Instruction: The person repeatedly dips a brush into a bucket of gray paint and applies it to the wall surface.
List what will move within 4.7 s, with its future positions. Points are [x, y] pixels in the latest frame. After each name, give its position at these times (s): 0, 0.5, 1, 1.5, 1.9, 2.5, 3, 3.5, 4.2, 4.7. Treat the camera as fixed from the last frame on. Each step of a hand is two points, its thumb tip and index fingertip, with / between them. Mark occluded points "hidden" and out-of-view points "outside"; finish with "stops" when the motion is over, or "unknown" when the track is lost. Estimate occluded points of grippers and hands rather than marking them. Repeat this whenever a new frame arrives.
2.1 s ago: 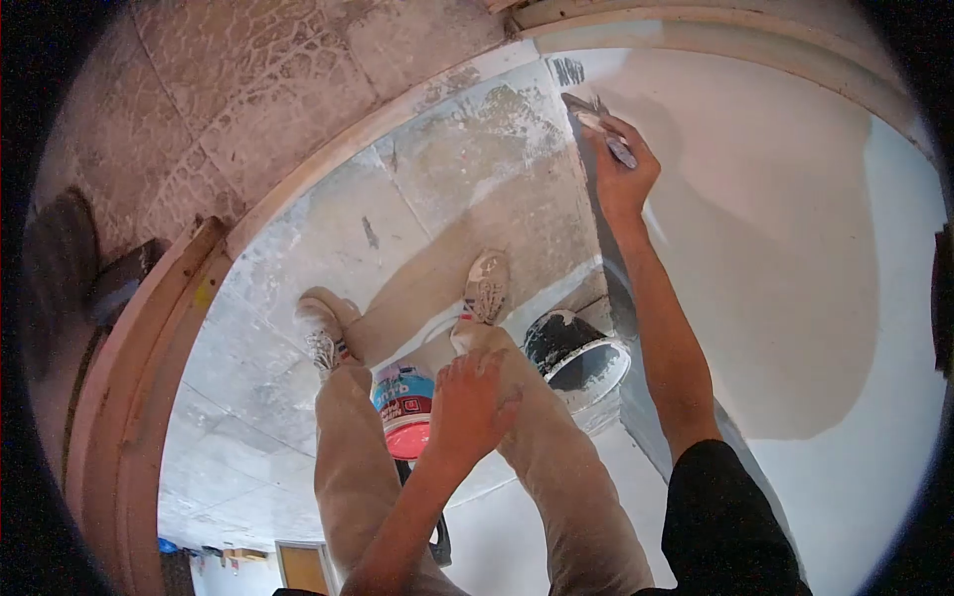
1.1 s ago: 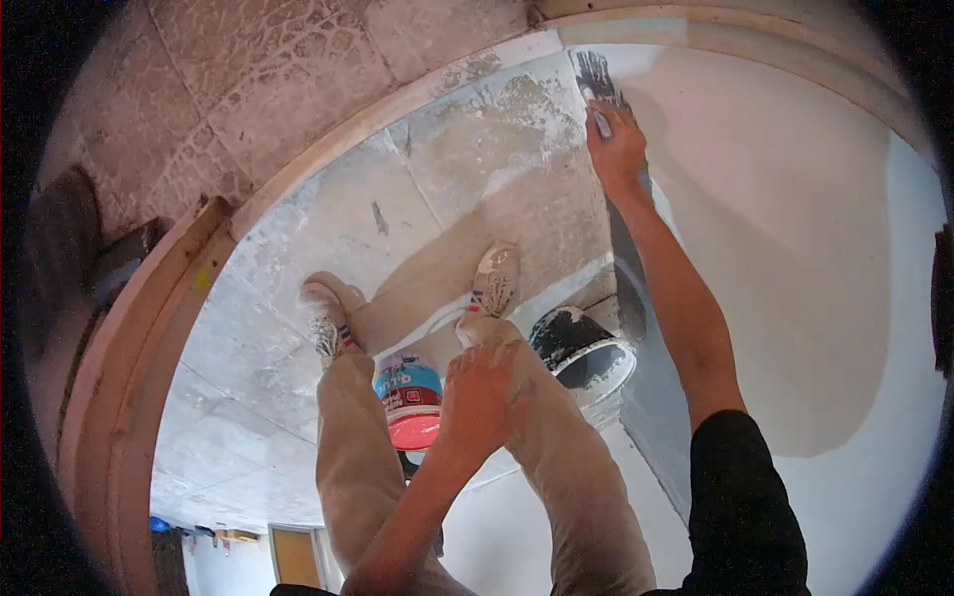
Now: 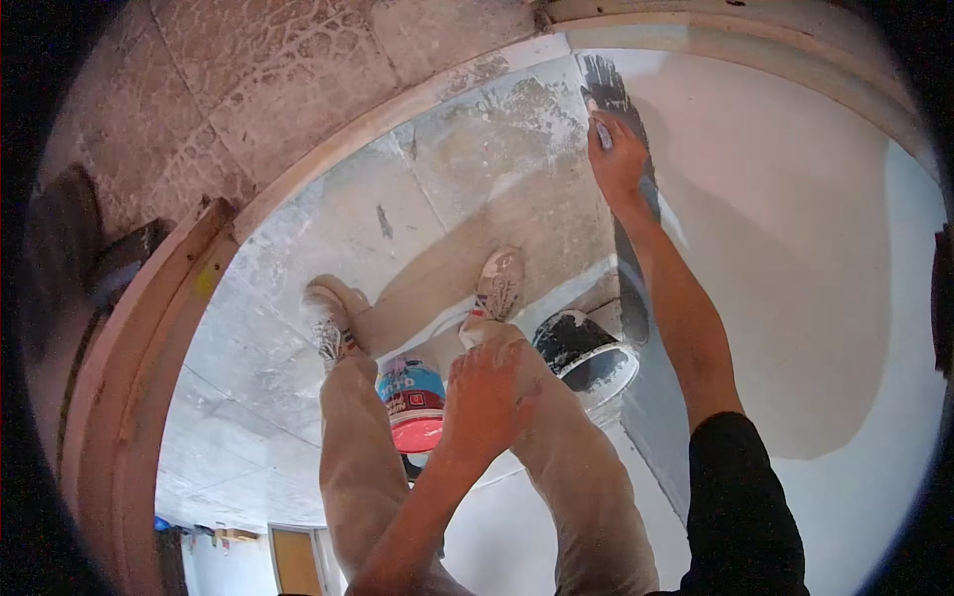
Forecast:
paintbrush with purple handle: [596, 116] [610, 126] [618, 128] [617, 141] [643, 142] [637, 134] [647, 129] [652, 147] [635, 134] [634, 129]
right hand: [590, 128]/[595, 111] [606, 134]/[609, 121] [614, 140]/[618, 124] [611, 151]/[615, 135] [638, 155]/[644, 139] [630, 147]/[634, 127] [642, 136]/[647, 120] [644, 156]/[648, 142] [623, 146]/[627, 133] [617, 144]/[622, 126]

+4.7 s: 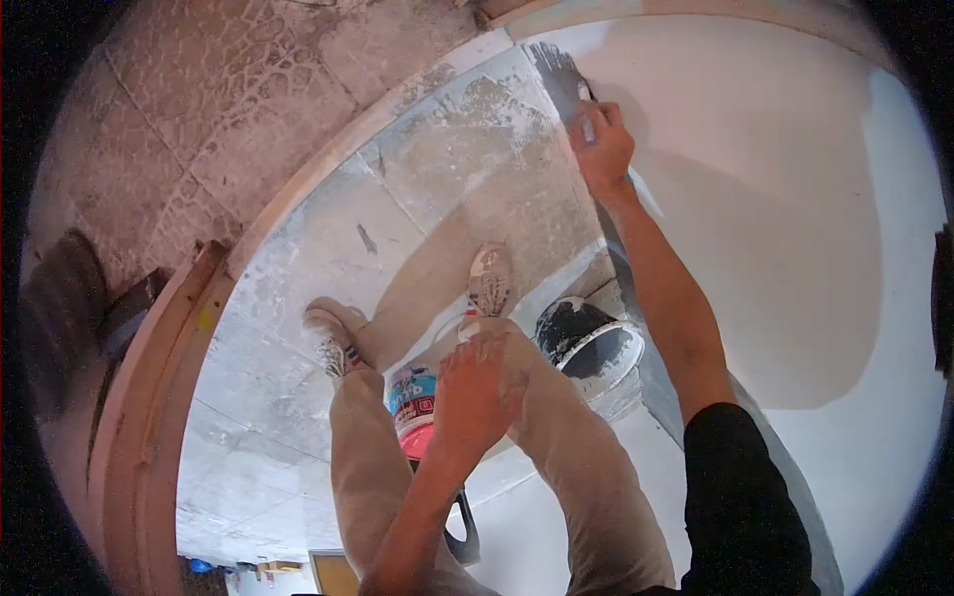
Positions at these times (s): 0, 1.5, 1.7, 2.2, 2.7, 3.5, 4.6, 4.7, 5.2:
paintbrush with purple handle: [584, 106] [639, 377] [604, 372] [596, 345] [591, 373] [586, 369] [650, 311] [623, 248] [538, 89]
left hand: [523, 379]/[502, 338] [509, 421]/[504, 390] [517, 424]/[514, 399] [513, 415]/[511, 392] [517, 417]/[513, 394] [511, 419]/[504, 393] [506, 415]/[492, 385] [509, 410]/[493, 381] [509, 399]/[492, 361]
right hand: [570, 124]/[572, 105] [636, 385]/[640, 378] [603, 377]/[607, 372] [598, 346]/[598, 343] [598, 378]/[594, 374] [587, 367]/[587, 367] [639, 326]/[650, 311] [615, 256]/[623, 237] [537, 97]/[533, 79]

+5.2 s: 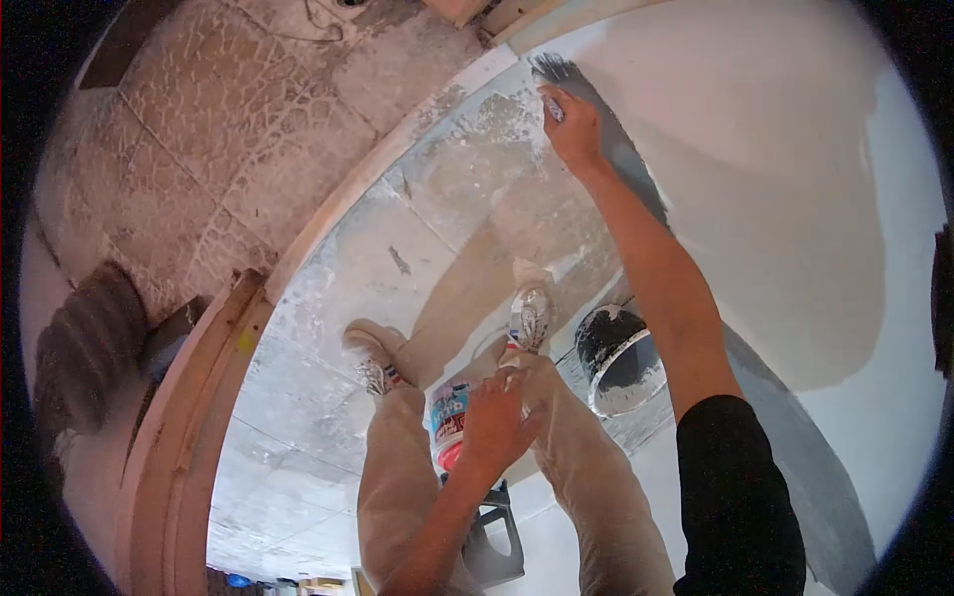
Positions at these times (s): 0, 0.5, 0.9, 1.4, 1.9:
paintbrush with purple handle: [547, 100] [548, 77] [540, 75] [558, 73] [550, 75]
right hand: [547, 108]/[540, 90] [544, 102]/[541, 72] [540, 98]/[536, 71] [555, 94]/[555, 68] [555, 90]/[547, 74]

